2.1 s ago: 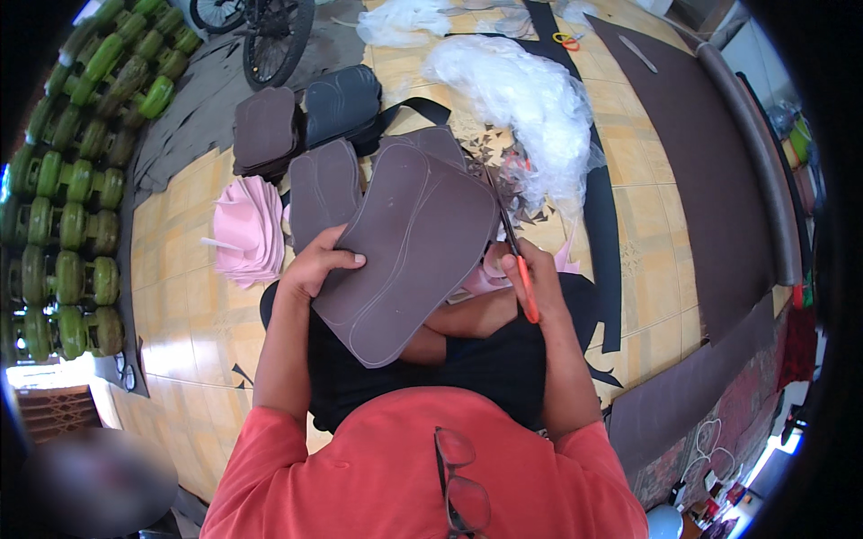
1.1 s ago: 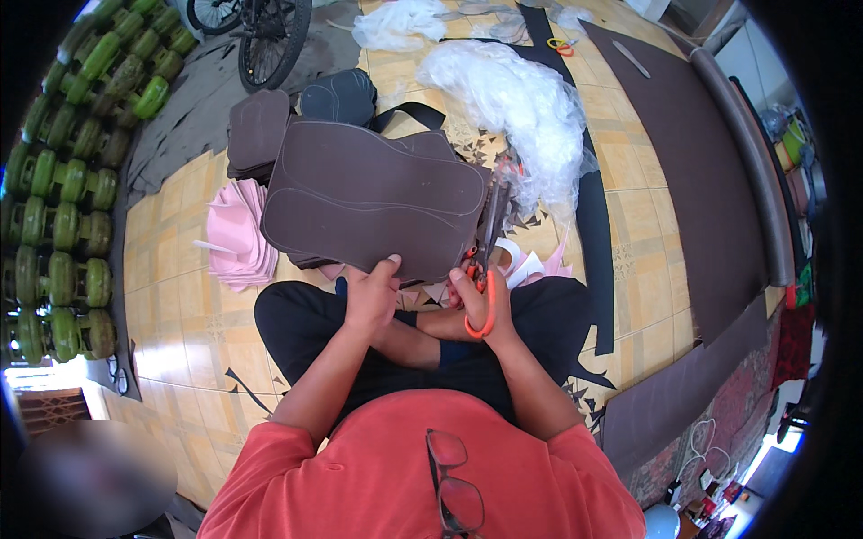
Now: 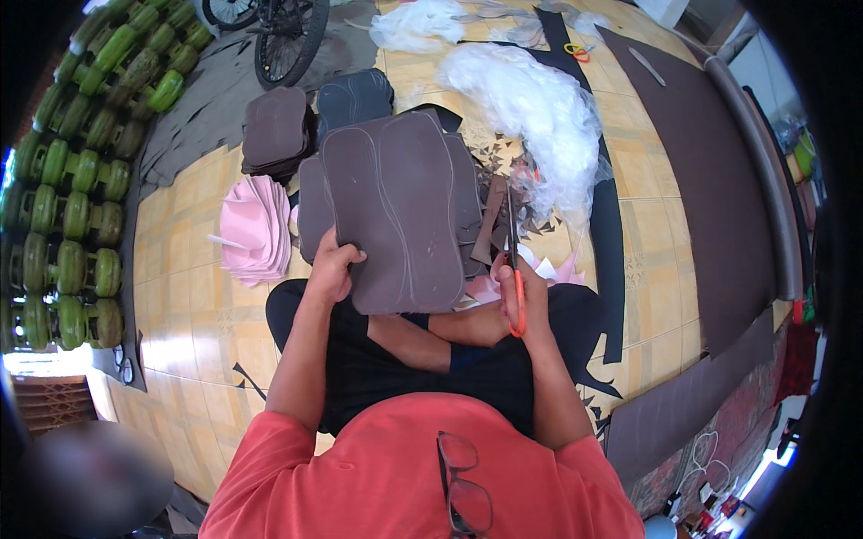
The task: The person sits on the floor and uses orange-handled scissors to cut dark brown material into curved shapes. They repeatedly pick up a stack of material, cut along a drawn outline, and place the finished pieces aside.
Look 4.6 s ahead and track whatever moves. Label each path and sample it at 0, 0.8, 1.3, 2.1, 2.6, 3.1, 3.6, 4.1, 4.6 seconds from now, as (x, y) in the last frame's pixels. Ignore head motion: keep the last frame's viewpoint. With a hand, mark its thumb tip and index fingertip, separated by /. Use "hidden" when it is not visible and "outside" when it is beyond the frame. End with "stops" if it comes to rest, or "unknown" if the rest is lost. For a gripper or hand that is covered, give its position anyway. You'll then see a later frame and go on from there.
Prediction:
brown sheet with drawn outlines: (396, 213) (419, 270) (346, 208) stops
brown sheet with drawn outlines: (441, 158) (441, 158) (441, 158) (441, 158) (461, 188) (471, 130) (444, 207) (402, 217) (396, 208)
left hand: (361, 256)/(368, 225) (368, 287)/(388, 256) (315, 230)/(324, 200) (310, 226)/(297, 207) (428, 227)/(399, 210) (419, 194)/(415, 178) (399, 241)/(397, 213) (393, 242)/(389, 214) (377, 226)/(374, 192)
right hand: (500, 268)/(506, 279) (498, 259)/(503, 270) (526, 262)/(517, 284) (505, 264)/(505, 267) (500, 265)/(503, 264) (507, 260)/(506, 268) (491, 254)/(497, 258) (484, 258)/(489, 263) (495, 267)/(501, 281)

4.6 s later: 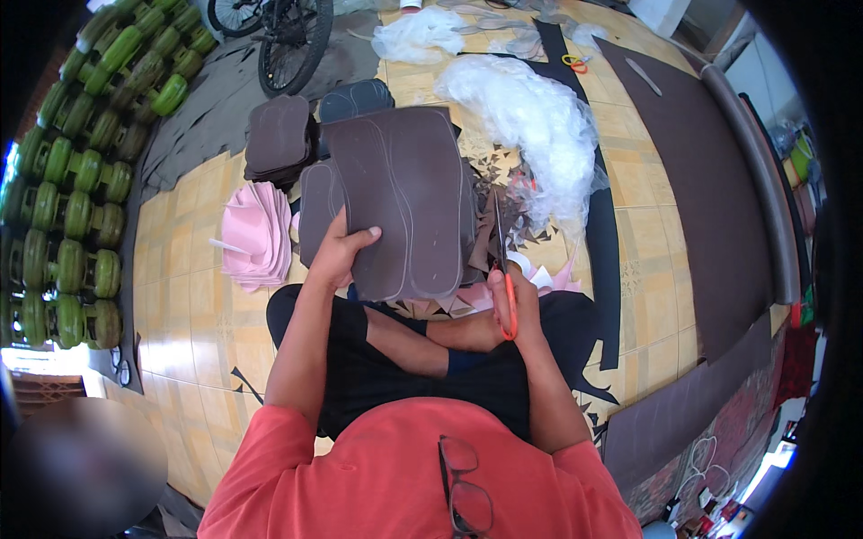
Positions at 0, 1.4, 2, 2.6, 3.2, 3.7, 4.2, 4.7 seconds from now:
orange-handled scissors: (504, 267) (526, 253) (504, 252) (510, 262) (517, 249) (527, 263) stops
brown sheet with drawn outlines: (401, 205) (421, 230) (422, 214) (369, 193) (392, 254) (328, 207) (342, 206) (342, 206)
brown sheet with drawn outlines: hidden hidden hidden hidden hidden (431, 221) (433, 221) (412, 163)
left hand: (378, 232)/(375, 199) (399, 277)/(416, 256) (396, 248)/(387, 222) (366, 227)/(363, 205) (369, 263)/(371, 226) (317, 219)/(299, 208) (426, 264)/(399, 240) (406, 204)/(395, 191)
right hand: (492, 273)/(498, 287) (491, 265)/(492, 263) (487, 255)/(497, 264) (498, 269)/(499, 284) (504, 252)/(502, 264) (520, 270)/(511, 286) (509, 266)/(506, 284) (509, 269)/(508, 279)

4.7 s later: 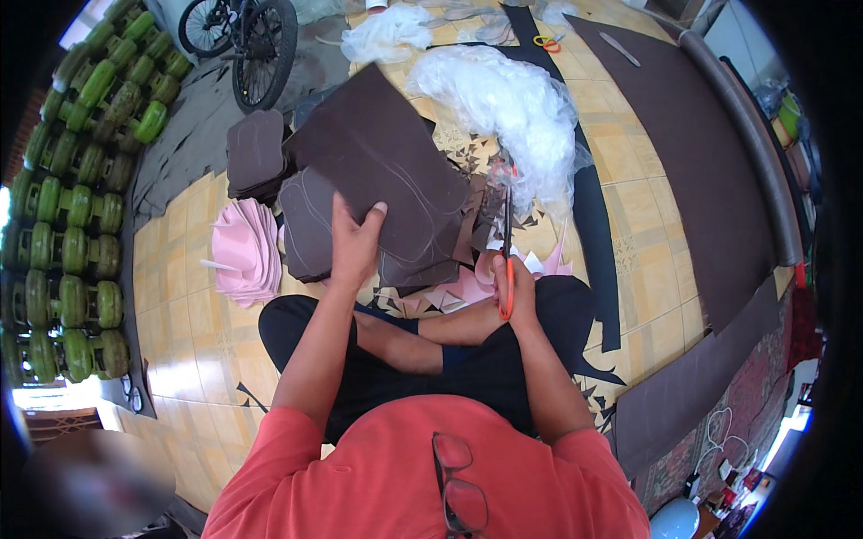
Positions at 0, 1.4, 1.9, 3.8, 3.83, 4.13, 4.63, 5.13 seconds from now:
orange-handled scissors: (507, 252) (495, 247) (490, 249) (474, 267) (473, 267) (483, 261) (491, 253) (494, 260)
brown sheet with drawn outlines: (378, 164) (378, 240) (390, 269) (354, 219) (351, 217) (356, 220) (361, 244) (309, 214)
left hand: (379, 206)/(367, 195) (349, 251)/(353, 228) (361, 273)/(370, 247) (359, 252)/(351, 228) (354, 248)/(346, 225) (340, 245)/(321, 206) (338, 263)/(329, 223) (290, 236)/(277, 225)
right hand: (494, 259)/(495, 270) (482, 251)/(485, 260) (476, 252)/(483, 253) (459, 272)/(468, 285) (460, 275)/(469, 289) (472, 265)/(471, 283) (481, 260)/(485, 273) (487, 268)/(485, 287)

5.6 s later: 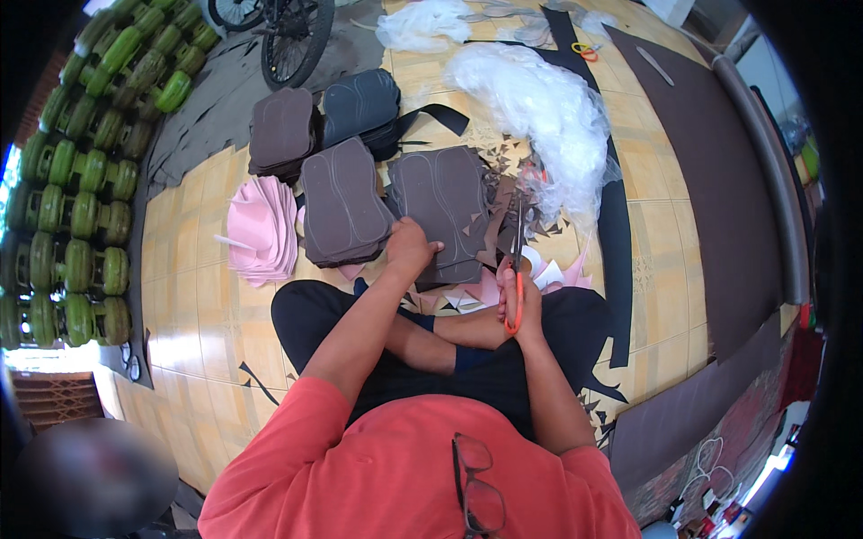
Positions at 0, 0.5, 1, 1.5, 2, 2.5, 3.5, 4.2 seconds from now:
orange-handled scissors: (518, 265) (520, 265) (504, 263) (503, 263) (515, 268) (516, 262) (503, 276) (501, 266)
brown sheet with drawn outlines: (440, 206) (446, 154) (392, 179) (385, 188) (392, 208) (426, 264) (393, 222) (381, 207)
left hand: (440, 244)/(407, 228) (415, 191)/(404, 183) (394, 235)/(388, 206) (387, 238)/(383, 210) (362, 239)/(353, 196) (377, 279)/(383, 229) (421, 263)/(413, 237) (389, 255)/(387, 228)
right hand: (509, 270)/(503, 289) (509, 267)/(503, 285) (492, 264)/(493, 269) (492, 267)/(489, 278) (500, 274)/(500, 279) (501, 261)/(512, 266) (473, 285)/(471, 286) (483, 272)/(497, 275)

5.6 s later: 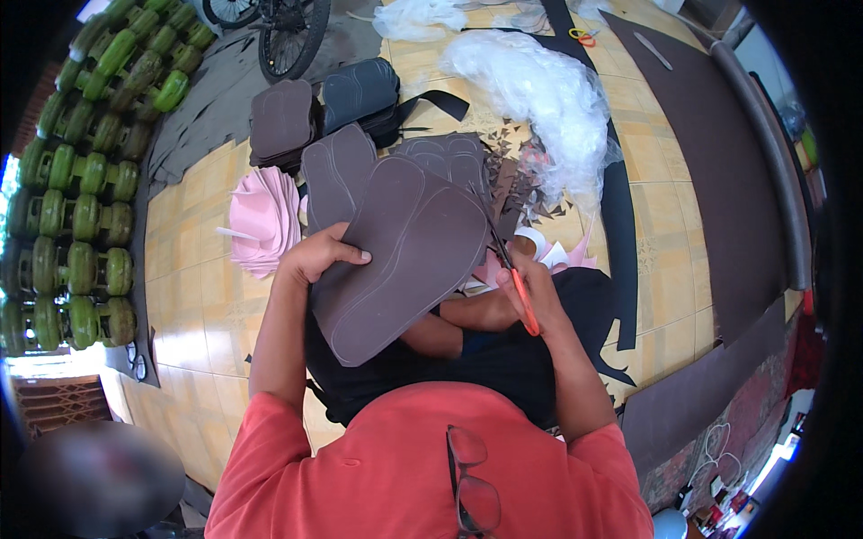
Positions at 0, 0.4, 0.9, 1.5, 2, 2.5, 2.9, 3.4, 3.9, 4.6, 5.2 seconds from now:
orange-handled scissors: (508, 261) (506, 261) (512, 264) (528, 247) (435, 224) (387, 209) (396, 211) (517, 245) (528, 243) (518, 238) (499, 232)
brown sheet with drawn outlines: (399, 256) (405, 260) (399, 263) (343, 188) (350, 186) (340, 188) stops
brown sheet with drawn outlines: (448, 159) (448, 159) (448, 159) (448, 159) (448, 159) (448, 159) (448, 159) (448, 159) (449, 196) (425, 140) (386, 170)
stack of trimmed brown sheets: (337, 182) (337, 182) (337, 182) (337, 182) (333, 189) (324, 191) (334, 194) (342, 203) stops
left hand: (365, 260)/(376, 235) (373, 261)/(384, 241) (371, 263)/(380, 243) (323, 200)/(309, 191) (343, 259)/(310, 209) (330, 261)/(307, 206) (333, 260)/(307, 209) (421, 236)/(400, 213) (434, 250)/(405, 227) (427, 188)/(415, 166) (407, 220)/(398, 193)
right hand: (496, 270)/(510, 277) (495, 268)/(495, 259) (506, 275)/(520, 283) (521, 259)/(524, 277) (421, 229)/(429, 213) (385, 215)/(394, 201) (388, 226)/(393, 213) (496, 260)/(500, 252) (508, 248)/(505, 248) (509, 245)/(510, 251) (481, 238)/(490, 233)

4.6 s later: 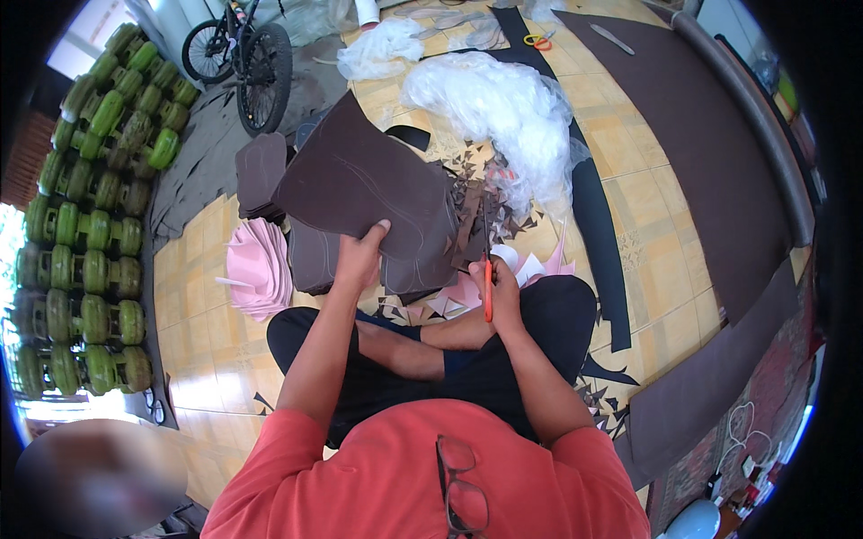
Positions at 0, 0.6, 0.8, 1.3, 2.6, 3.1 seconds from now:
orange-handled scissors: (487, 256) (456, 254) (455, 258) (470, 260) (503, 243) (468, 263)
brown sheet with drawn outlines: (364, 182) (309, 222) (299, 226) (328, 247) (344, 288) (308, 231)
left hand: (386, 222)/(376, 203) (368, 255)/(359, 231) (358, 253)/(351, 230) (352, 268)/(351, 241) (327, 268)/(362, 269) (362, 261)/(357, 241)
right hand: (477, 264)/(481, 269) (438, 262)/(450, 256) (438, 265)/(447, 269) (456, 267)/(463, 264) (478, 255)/(477, 248) (452, 273)/(449, 284)

